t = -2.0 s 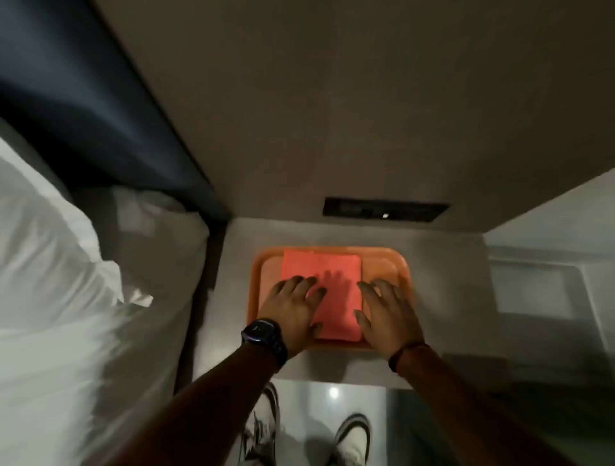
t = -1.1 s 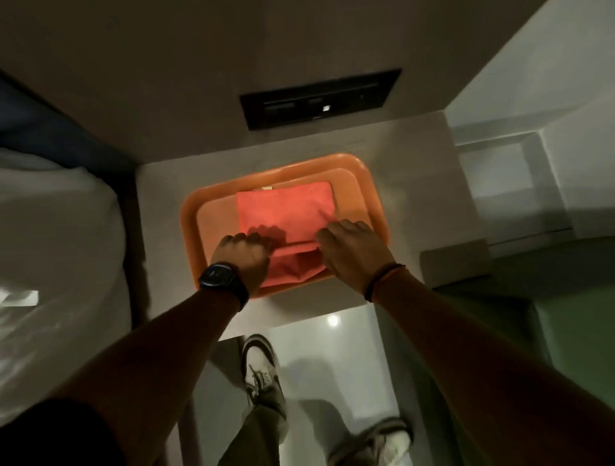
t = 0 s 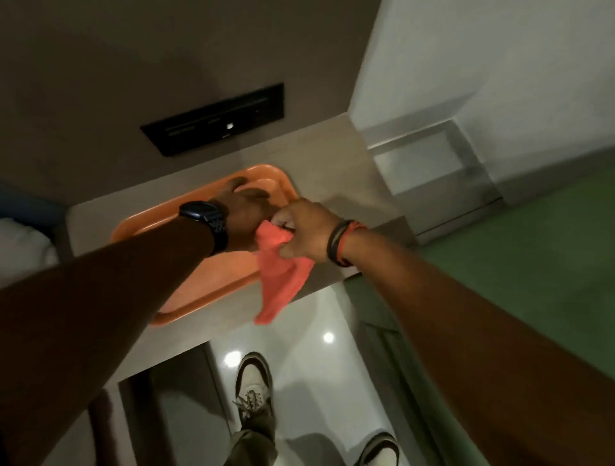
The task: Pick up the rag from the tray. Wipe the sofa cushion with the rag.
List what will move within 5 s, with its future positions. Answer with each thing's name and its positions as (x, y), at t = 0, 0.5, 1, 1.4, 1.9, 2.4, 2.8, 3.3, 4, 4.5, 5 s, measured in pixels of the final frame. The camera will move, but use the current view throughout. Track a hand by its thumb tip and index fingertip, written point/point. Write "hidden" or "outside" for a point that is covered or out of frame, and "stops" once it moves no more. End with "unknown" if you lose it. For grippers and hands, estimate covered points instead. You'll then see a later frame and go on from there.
red-orange cloth rag: (281, 267) outside outside outside outside outside outside outside outside outside outside
left hand: (262, 246)/(280, 217) outside outside (551, 437)/(602, 368) (551, 435)/(608, 370) (551, 441)/(606, 370) (545, 426)/(602, 373) outside outside outside outside
right hand: (280, 254)/(280, 248) outside outside outside (588, 454)/outside outside outside/(614, 465) outside outside outside outside

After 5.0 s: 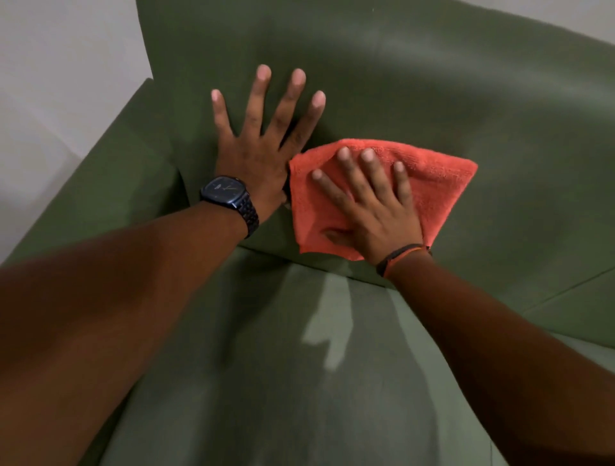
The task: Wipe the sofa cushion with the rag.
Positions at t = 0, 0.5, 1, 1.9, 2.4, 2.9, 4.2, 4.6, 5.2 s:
red-orange cloth rag: (373, 197) (378, 192) (501, 269) outside outside outside outside outside outside
left hand: (316, 180)/(314, 86) (337, 194)/(314, 112) (471, 242)/(474, 226) outside outside outside outside outside outside
right hand: (328, 223)/(321, 169) (333, 213)/(346, 157) (558, 254)/(557, 237) outside outside outside outside outside outside

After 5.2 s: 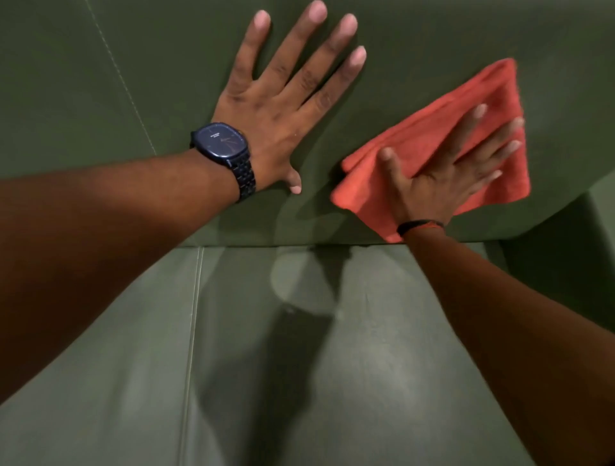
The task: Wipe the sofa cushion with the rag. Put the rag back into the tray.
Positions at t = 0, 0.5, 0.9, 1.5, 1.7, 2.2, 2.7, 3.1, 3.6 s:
red-orange cloth rag: (442, 156) (385, 163) (374, 197) outside hidden hidden hidden outside outside
left hand: (294, 186)/(351, 41) (375, 115)/(376, 49) (342, 125)/(351, 115) outside unknown
right hand: (381, 141)/(471, 120) (355, 168)/(397, 120) (441, 171)/(440, 154) unknown

